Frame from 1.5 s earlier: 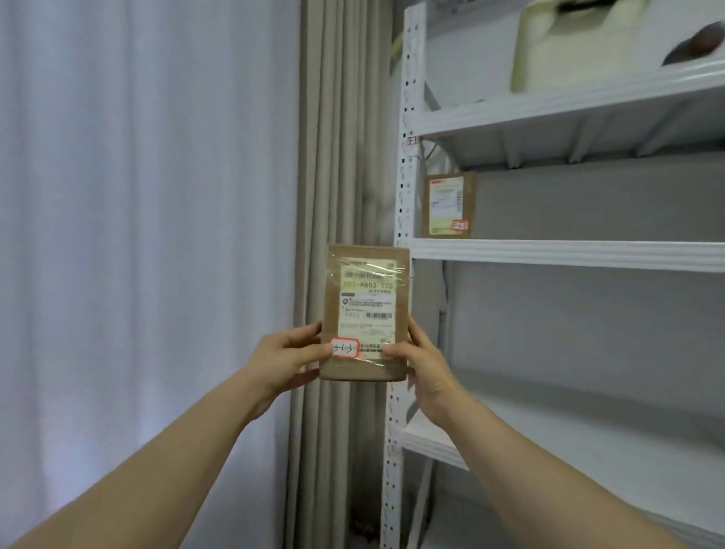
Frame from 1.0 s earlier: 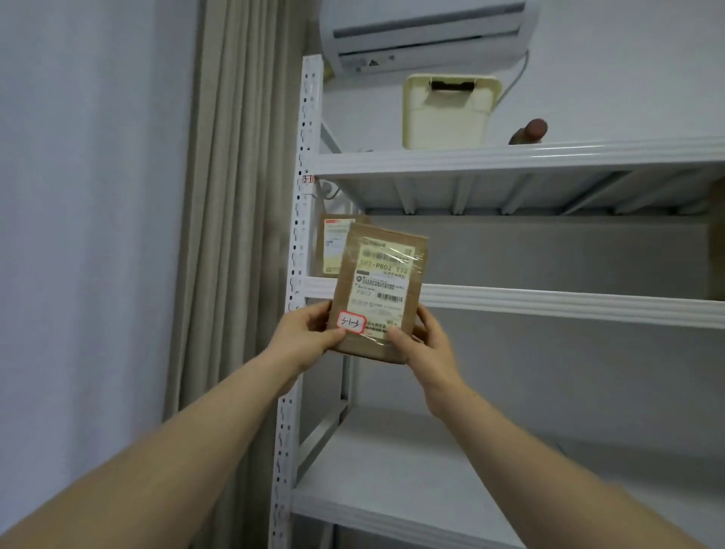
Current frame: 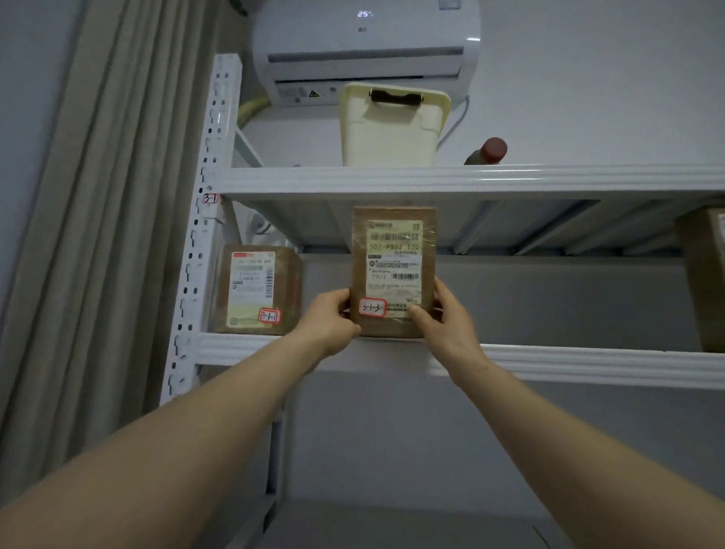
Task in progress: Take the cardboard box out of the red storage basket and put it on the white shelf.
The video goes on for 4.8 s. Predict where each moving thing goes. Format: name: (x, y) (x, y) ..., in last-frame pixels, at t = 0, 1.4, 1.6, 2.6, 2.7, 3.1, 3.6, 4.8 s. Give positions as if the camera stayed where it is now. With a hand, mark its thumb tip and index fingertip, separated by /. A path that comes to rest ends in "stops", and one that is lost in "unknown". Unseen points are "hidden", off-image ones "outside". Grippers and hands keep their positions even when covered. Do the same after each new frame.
small taped cardboard box with yellow-green label: (393, 272) (407, 286) stops
left hand: (355, 330)/(370, 301) (377, 315)/(368, 315) (379, 314)/(372, 318) (364, 316)/(358, 288) (345, 333)/(342, 302) outside/(115, 545) unknown
right hand: (411, 305)/(413, 276) (434, 314)/(438, 318) (430, 316)/(437, 320) (415, 329)/(424, 294) (382, 357)/(382, 317) outside unknown

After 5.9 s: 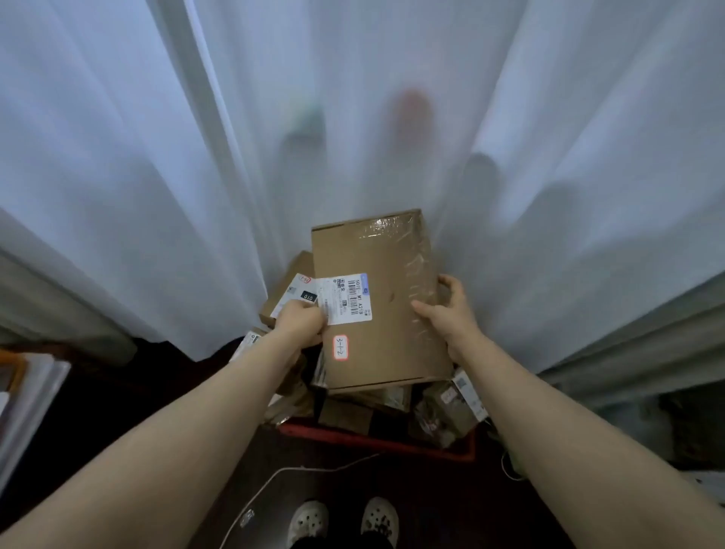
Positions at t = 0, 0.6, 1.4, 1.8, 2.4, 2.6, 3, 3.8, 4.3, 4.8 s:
large flat cardboard box: (377, 301) (508, 337) hidden hidden hidden hidden hidden hidden hidden hidden
left hand: (317, 321)/(326, 317) (461, 204)/(430, 215) unknown
right hand: (412, 305)/(435, 278) (615, 310)/(646, 227) unknown

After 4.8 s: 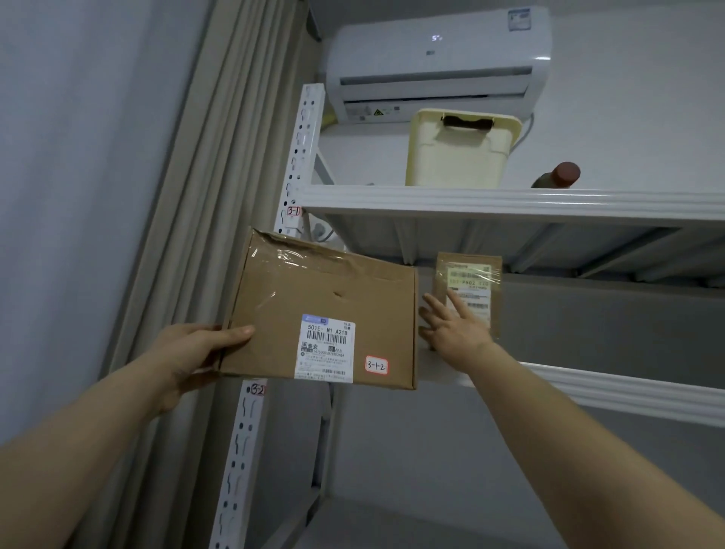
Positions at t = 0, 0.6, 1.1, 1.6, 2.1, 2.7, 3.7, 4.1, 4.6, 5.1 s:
small taped cardboard box with yellow-green label: (468, 297) (483, 297) (529, 305) (552, 312) (552, 312) (552, 312) (552, 312) (546, 314) stops
large flat cardboard box: (323, 314) (325, 307) (359, 296) (379, 280) (409, 267) (433, 289) (425, 296) stops
left hand: (257, 335)/(244, 335) (265, 328)/(250, 331) (306, 321)/(294, 328) (328, 306)/(317, 312) (359, 290)/(344, 282) (376, 318)/(358, 307) (447, 340)/(444, 309) (486, 380)/(482, 334) (477, 381)/(476, 335) (476, 382)/(477, 336)
right hand: (428, 340)/(414, 322) (430, 330)/(435, 325) (481, 337)/(478, 332) (488, 298)/(485, 308) (480, 307)/(494, 292) (497, 329)/(522, 302) (495, 334)/(510, 305) (557, 315)/(591, 304) (534, 317)/(545, 327) (535, 311)/(543, 324)

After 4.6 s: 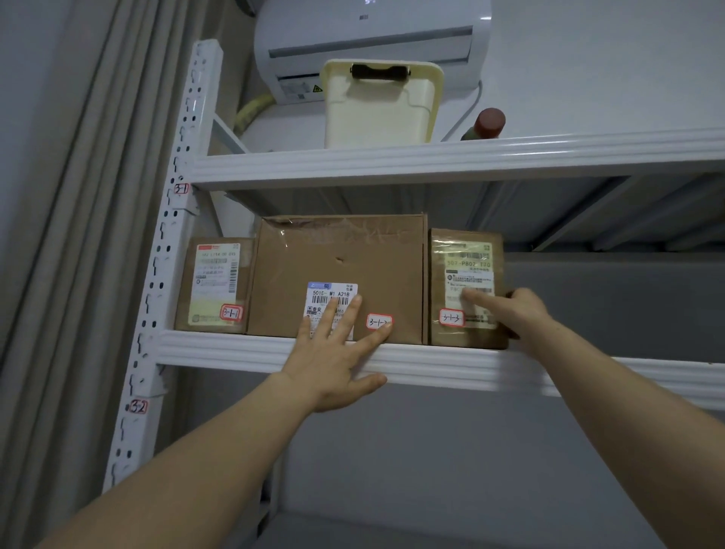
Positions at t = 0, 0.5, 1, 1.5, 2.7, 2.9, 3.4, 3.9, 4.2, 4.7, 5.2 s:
right hand: (462, 294)/(479, 305) (459, 286)/(479, 302) (466, 290)/(475, 292) (460, 276)/(495, 287) unknown

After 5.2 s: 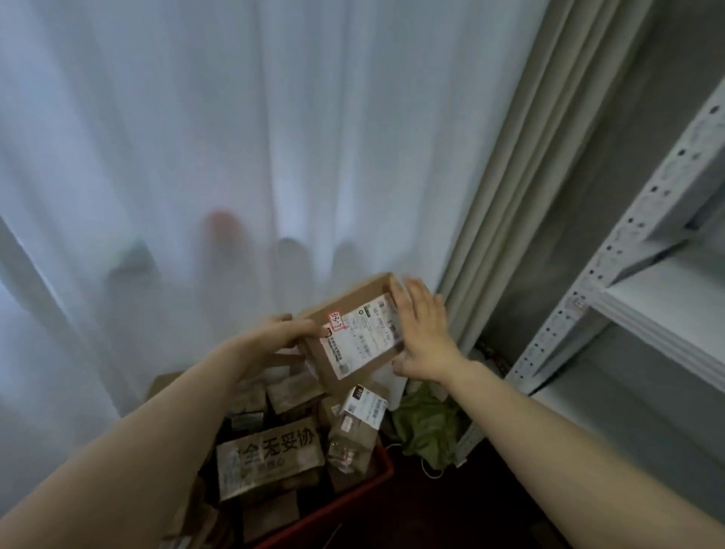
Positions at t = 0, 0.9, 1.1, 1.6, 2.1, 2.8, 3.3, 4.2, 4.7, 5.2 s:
small cardboard box with white label and yellow tape: (356, 334) outside outside outside outside outside outside outside outside hidden
left hand: (331, 333)/(314, 327) outside outside outside outside outside outside outside outside unknown
right hand: (385, 363)/(395, 276) outside outside outside outside outside outside outside outside unknown

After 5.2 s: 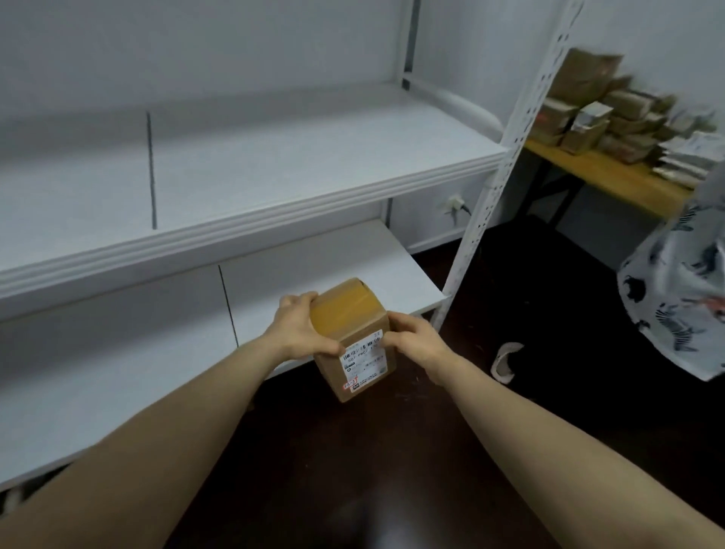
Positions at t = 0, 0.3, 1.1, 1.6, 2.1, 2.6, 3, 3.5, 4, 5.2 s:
small cardboard box with white label and yellow tape: (353, 338) (376, 307) (368, 275) (368, 289) (365, 295) (364, 292) (363, 292) (363, 289) (364, 284) hidden
left hand: (345, 349)/(315, 294) (374, 313)/(348, 267) (367, 296)/(347, 257) (367, 304)/(353, 270) (362, 311)/(353, 281) (358, 305)/(352, 279) (359, 303)/(352, 278) (360, 297)/(351, 274) (348, 312)/(334, 279) unknown
right hand: (381, 344)/(369, 320) (395, 309)/(397, 260) (381, 286)/(375, 248) (382, 298)/(374, 264) (383, 301)/(367, 276) (381, 298)/(367, 275) (381, 299)/(368, 273) (379, 296)/(367, 272) (376, 299)/(368, 268) outside

